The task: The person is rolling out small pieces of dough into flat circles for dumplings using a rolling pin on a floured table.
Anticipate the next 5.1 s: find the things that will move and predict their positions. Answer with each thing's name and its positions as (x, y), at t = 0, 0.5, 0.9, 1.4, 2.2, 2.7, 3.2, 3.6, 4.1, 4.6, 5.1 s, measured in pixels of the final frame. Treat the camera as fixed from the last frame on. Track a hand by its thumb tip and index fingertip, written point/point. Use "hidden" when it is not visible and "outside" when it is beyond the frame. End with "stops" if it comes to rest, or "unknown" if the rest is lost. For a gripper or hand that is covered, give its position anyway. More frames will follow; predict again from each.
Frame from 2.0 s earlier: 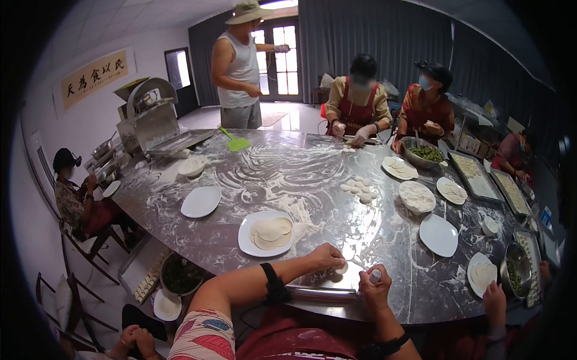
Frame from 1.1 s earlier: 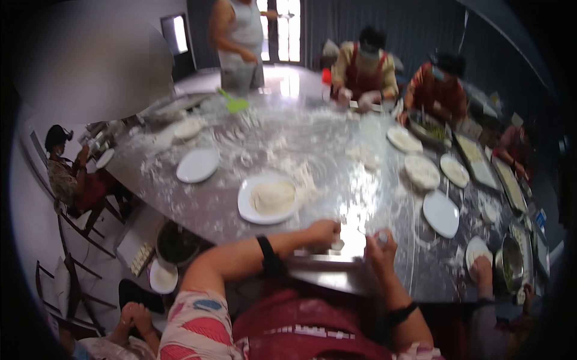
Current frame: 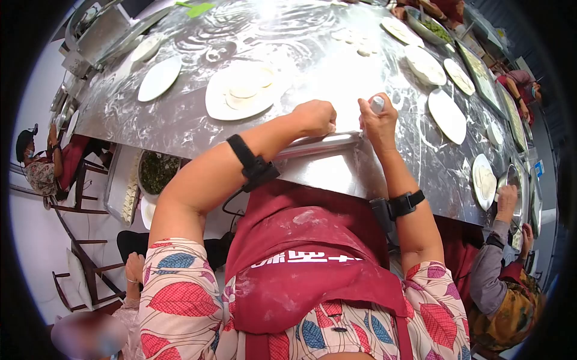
metal rolling pin: (319, 144) (320, 147) (319, 146) (320, 157) (318, 152) (321, 157) (318, 168) (321, 167) (321, 144) (314, 142) (318, 171)
round piece of dough: (329, 133) (330, 137) (331, 138) (332, 140) (331, 137) (332, 142) (325, 147) (325, 145) (329, 136) (323, 133) (327, 147)
left hand: (330, 131)/(330, 127) (331, 131)/(332, 129) (331, 130)/(330, 127) (327, 135)/(327, 132) (331, 137)/(329, 133) (333, 135)/(331, 133) (327, 138)/(328, 136) (335, 135)/(333, 134) (334, 132)/(332, 130) (327, 125)/(318, 126) (336, 142)/(328, 132)
right hand: (360, 102)/(368, 108) (364, 107)/(372, 113) (363, 104)/(370, 109) (369, 122)/(377, 128) (368, 113)/(375, 120) (370, 121)/(377, 126) (373, 135)/(379, 140) (372, 139)/(380, 145) (363, 104)/(371, 110) (359, 98)/(368, 104) (375, 147)/(382, 152)

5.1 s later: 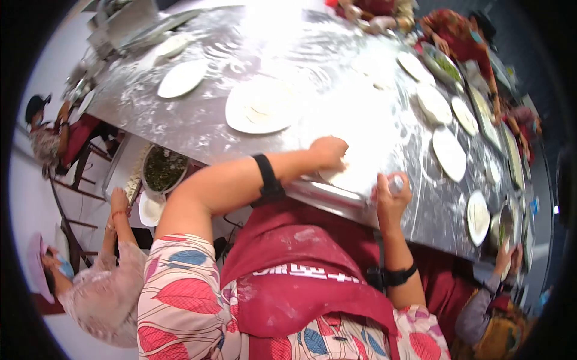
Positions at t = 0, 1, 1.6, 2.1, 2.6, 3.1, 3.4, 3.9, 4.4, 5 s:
metal rolling pin: (326, 193) (317, 183) (330, 173) (329, 167) (329, 169) (330, 174) (326, 175) (332, 176) (334, 176) (326, 187)
round piece of dough: (334, 172) (271, 101) (264, 98) stops
round piece of dough: hidden hidden hidden hidden hidden (370, 139) (370, 139) (375, 142) (369, 145) (334, 170)
bunch of small dough pieces: (375, 75) (375, 75) (375, 75) (369, 70) (366, 75) (353, 120) stops
left hand: (345, 168)/(338, 158) (282, 121)/(278, 115) (307, 185)/(311, 162) (308, 179)/(311, 160) (308, 177)/(312, 162) (307, 182)/(312, 163) (307, 186)/(310, 165) (371, 145)/(380, 137) (366, 147)/(376, 141) (336, 162)/(337, 159)
right hand: (381, 177)/(387, 182) (381, 165)/(386, 170) (406, 115)/(404, 115) (376, 83)/(385, 71) (357, 77)/(355, 65) (383, 106)/(376, 95) (418, 147)/(399, 138) (383, 181)/(385, 173) (383, 181)/(386, 173) (386, 174)/(390, 176)

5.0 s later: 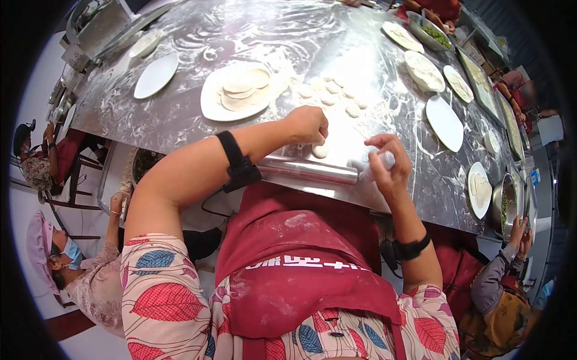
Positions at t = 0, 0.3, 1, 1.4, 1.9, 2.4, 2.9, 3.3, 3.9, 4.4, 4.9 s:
metal rolling pin: (309, 170) (313, 156) (308, 171) (306, 174) (306, 175) (312, 152) (314, 151) (315, 156) (317, 157) (317, 159) (314, 166)
round piece of dough: (320, 149) (319, 146) (319, 150) (324, 149) (320, 146) (327, 140) (328, 139) (330, 143) (335, 144) (333, 145) (327, 150)
left hand: (320, 141)/(321, 137) (323, 143)/(322, 139) (318, 147)/(317, 145) (318, 137)/(318, 136) (323, 139)/(319, 132) (320, 139)/(319, 134) (323, 137)/(320, 136) (324, 144)/(319, 140) (333, 141)/(328, 139) (331, 140)/(329, 138) (325, 140)/(326, 139)
right hand: (374, 150)/(380, 153) (362, 117)/(367, 121) (364, 141)/(371, 148) (364, 146)/(370, 154) (364, 156)/(372, 165) (357, 111)/(364, 118) (356, 109)/(363, 117) (359, 113)/(365, 120) (359, 114)/(366, 124) (360, 119)/(367, 127) (363, 133)/(371, 142)

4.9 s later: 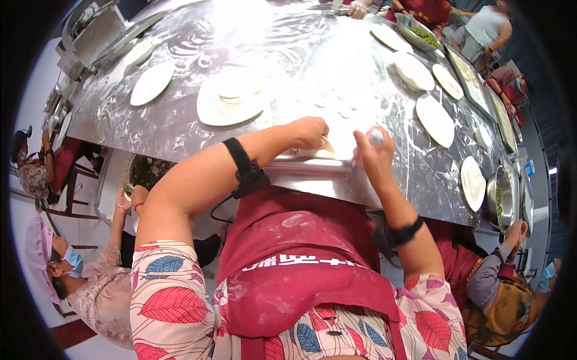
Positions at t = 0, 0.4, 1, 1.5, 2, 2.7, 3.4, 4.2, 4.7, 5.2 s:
metal rolling pin: (310, 166) (303, 154) (295, 172) (301, 167) (302, 168) (305, 171) (308, 161) (309, 157) (304, 170) (305, 165)
round piece of dough: (322, 149) (318, 142) (222, 97) stops
round piece of dough: (298, 95) (298, 95) (298, 95) (310, 87) (313, 98) (327, 136) (313, 150) (320, 147) (323, 149) (324, 151)
left hand: (319, 141)/(320, 140) (320, 141)/(316, 135) (225, 80)/(221, 76) (299, 96)/(301, 87) (313, 95)/(313, 86) (327, 138)/(330, 126) (315, 145)/(315, 141) (319, 143)/(317, 140) (314, 144)/(315, 140) (317, 148)/(315, 149)
right hand: (356, 132)/(363, 140) (349, 110)/(354, 115) (360, 150)/(366, 158) (358, 144)/(366, 151) (358, 145)/(366, 151) (357, 147)/(365, 156) (354, 127)/(360, 132) (353, 118)/(359, 125) (358, 141)/(362, 147) (358, 132)/(363, 139)

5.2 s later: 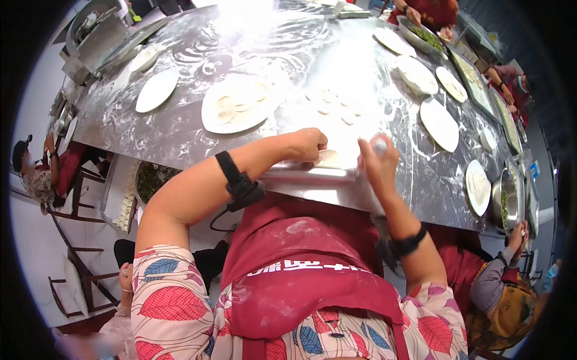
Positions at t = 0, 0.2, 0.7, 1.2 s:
left hand: (321, 156)/(319, 156) (329, 148)/(327, 148) (328, 150)/(327, 148) (325, 151)/(325, 148)
right hand: (361, 140)/(366, 146) (354, 119)/(359, 126) (358, 132)/(366, 141) (361, 148)/(368, 156)

